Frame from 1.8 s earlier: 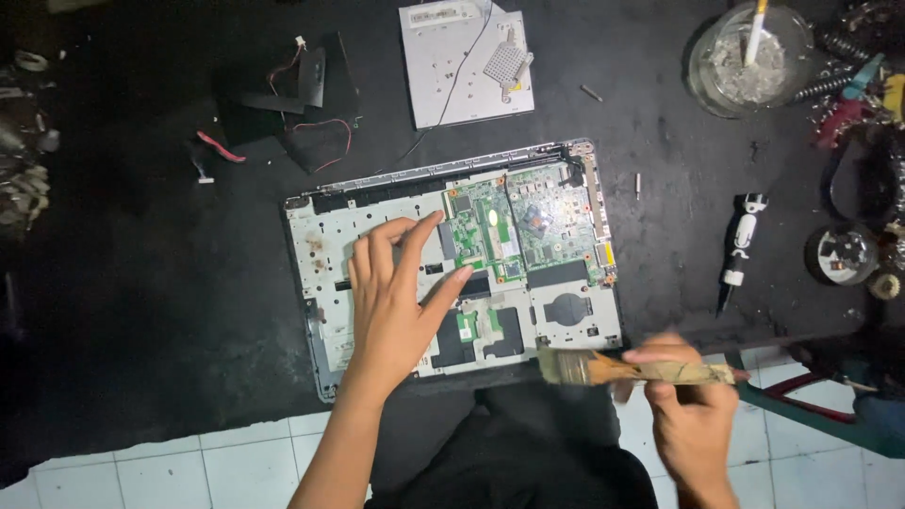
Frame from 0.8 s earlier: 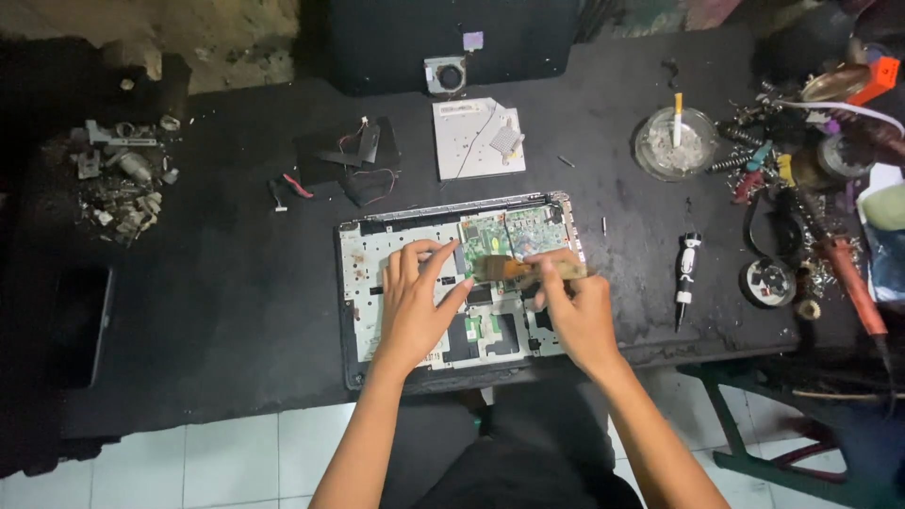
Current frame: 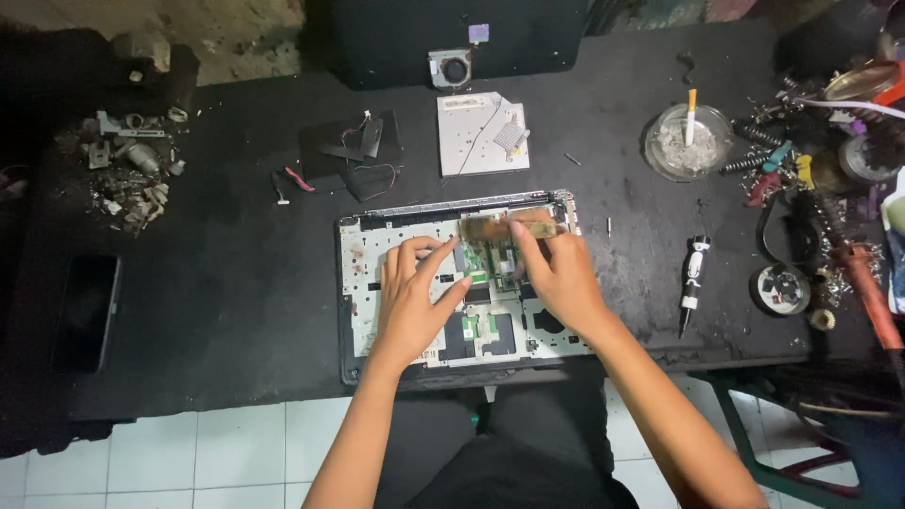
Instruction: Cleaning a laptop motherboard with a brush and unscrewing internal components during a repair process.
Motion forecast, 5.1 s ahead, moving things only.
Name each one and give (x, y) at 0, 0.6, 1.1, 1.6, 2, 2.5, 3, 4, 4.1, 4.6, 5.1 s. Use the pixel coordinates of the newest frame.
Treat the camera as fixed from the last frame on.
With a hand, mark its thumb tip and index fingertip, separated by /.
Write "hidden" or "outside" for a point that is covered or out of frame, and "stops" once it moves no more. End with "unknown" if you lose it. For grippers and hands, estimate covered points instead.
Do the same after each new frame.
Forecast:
wooden-handled paint brush: (509, 229) (557, 217) (608, 229) (639, 225) (654, 283) (664, 299) (628, 290) (587, 285) (583, 279) (562, 280) (536, 221)
right hand: (511, 227)/(500, 233) (575, 212)/(555, 217) (625, 209)/(602, 231) (658, 206)/(633, 226) (672, 263)/(644, 282) (692, 291)/(652, 294) (647, 285)/(622, 288) (603, 272)/(584, 287) (599, 272)/(578, 279) (574, 267)/(558, 283) (539, 218)/(531, 222)

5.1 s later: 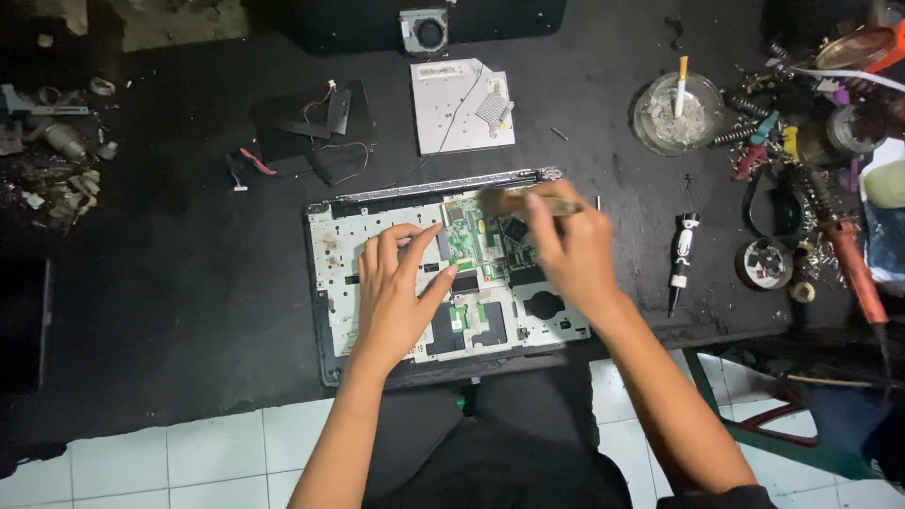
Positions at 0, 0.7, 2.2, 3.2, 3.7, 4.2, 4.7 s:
wooden-handled paint brush: (527, 204) (641, 236) (616, 246) stops
laptop motherboard: (498, 236) (498, 236) (542, 155) (578, 107) stops
left hand: (452, 268)/(440, 228) (461, 269)/(439, 229) (448, 263)/(429, 216) (451, 265)/(445, 240) (458, 268)/(454, 245) (475, 278)/(470, 244) (452, 264)/(465, 242)
right hand: (530, 200)/(521, 205) (601, 283)/(623, 249) (621, 163)/(615, 159) (628, 141)/(636, 151) (701, 240)/(692, 231) (653, 267)/(675, 260) (652, 266)/(682, 268)

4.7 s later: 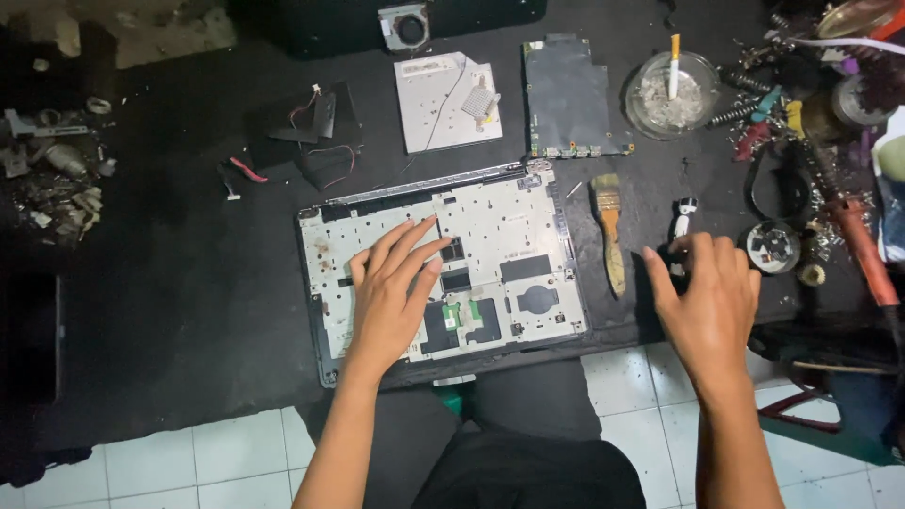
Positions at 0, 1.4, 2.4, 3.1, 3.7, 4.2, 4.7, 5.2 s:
black and white screwdriver: (680, 235) (578, 125) (568, 129) (576, 126) (578, 126) (580, 120) (577, 124) (587, 115)
right hand: (648, 256)/(680, 256) (557, 147)/(615, 94) (554, 152)/(585, 112) (550, 147)/(599, 108) (552, 145)/(604, 104) (557, 139)/(611, 91) (555, 145)/(613, 89) (563, 141)/(626, 84)

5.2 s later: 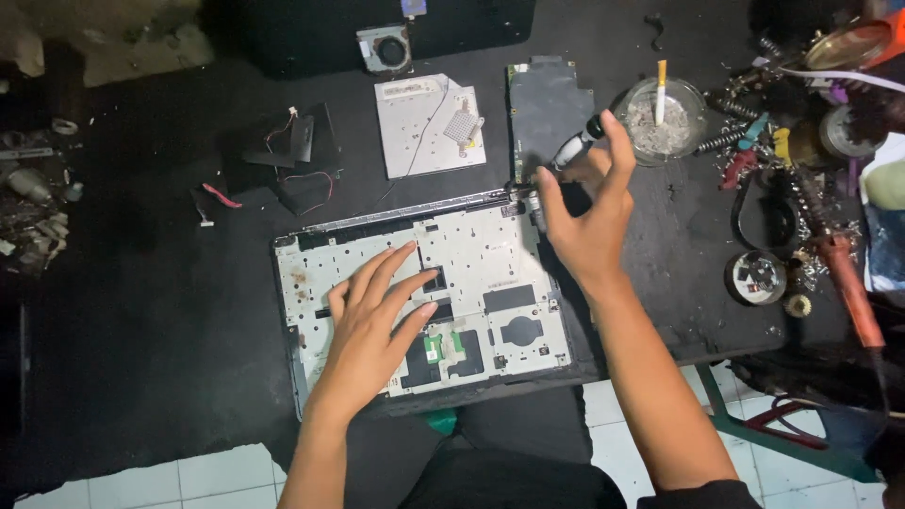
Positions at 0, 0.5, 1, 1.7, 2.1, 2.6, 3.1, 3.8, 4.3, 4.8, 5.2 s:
black and white screwdriver: (571, 148) (593, 152) (598, 159) (583, 159) (581, 159) (579, 160) (591, 150) (277, 195) (294, 194) (294, 202) (288, 206)
left hand: (433, 309)/(437, 279) (500, 223)/(503, 199) (491, 183)/(492, 176) (416, 114)/(422, 105) (419, 111)/(426, 106) (420, 116)/(425, 110) (403, 170)/(406, 156) (362, 346)/(318, 305) (360, 339)/(321, 293) stops
right hand: (547, 171)/(611, 119) (560, 166)/(638, 120) (569, 172)/(656, 131) (555, 176)/(629, 130) (554, 176)/(628, 127) (552, 176)/(623, 129) (562, 162)/(633, 117) (283, 218)/(277, 162) (303, 214)/(296, 166) (304, 221)/(296, 175) (300, 224)/(288, 178)

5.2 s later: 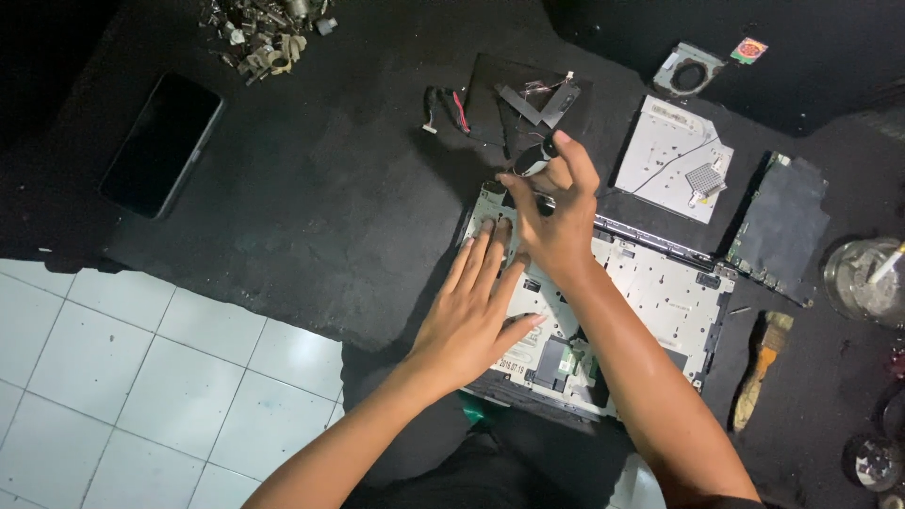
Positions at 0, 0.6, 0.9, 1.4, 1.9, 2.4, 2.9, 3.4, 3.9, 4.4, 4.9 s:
right hand: (519, 180)/(565, 139) (498, 190)/(544, 146) (509, 188)/(544, 148) (507, 185)/(551, 137) (499, 185)/(552, 138) (501, 178)/(557, 133) (505, 180)/(565, 135) (506, 179)/(562, 136) (505, 179)/(567, 131) (508, 174)/(570, 128) (505, 178)/(565, 133)

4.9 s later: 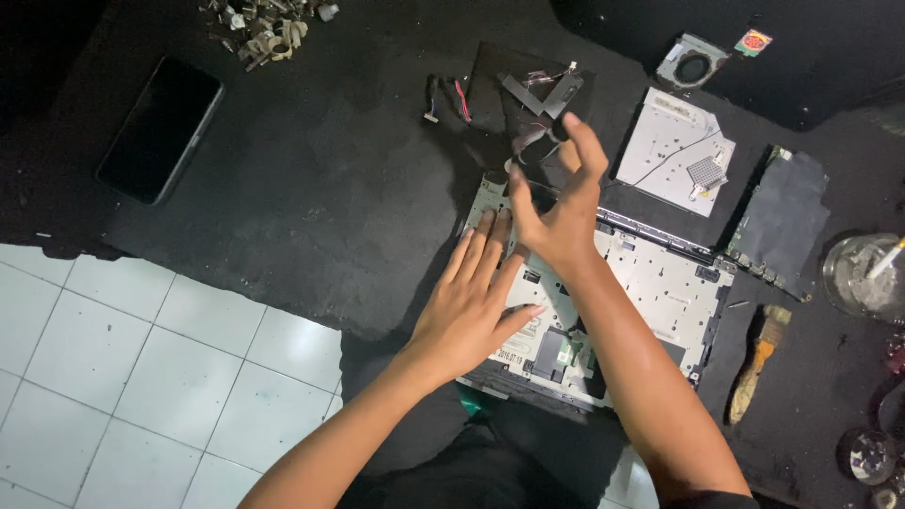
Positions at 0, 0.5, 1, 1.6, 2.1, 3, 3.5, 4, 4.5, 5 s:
black and white screwdriver: (539, 144) (570, 138) (683, 120) (801, 317) (725, 353) (771, 383) (662, 359) (647, 354) (646, 357) (644, 361)
left hand: (542, 309)/(523, 251) (543, 310)/(524, 247) (529, 280)/(529, 247) (707, 344)/(715, 328) (674, 178)/(680, 176) (677, 240)/(680, 233) (582, 358)/(596, 299) (578, 358)/(597, 306) (578, 360)/(594, 308) (575, 364)/(591, 313)
right hand: (507, 168)/(569, 123) (526, 156)/(607, 110) (624, 125)/(777, 94) (776, 322)/(857, 305) (676, 354)/(783, 348) (735, 382)/(799, 354) (655, 389)/(669, 360) (645, 383)/(656, 356) (643, 385)/(655, 358) (640, 393)/(651, 364)

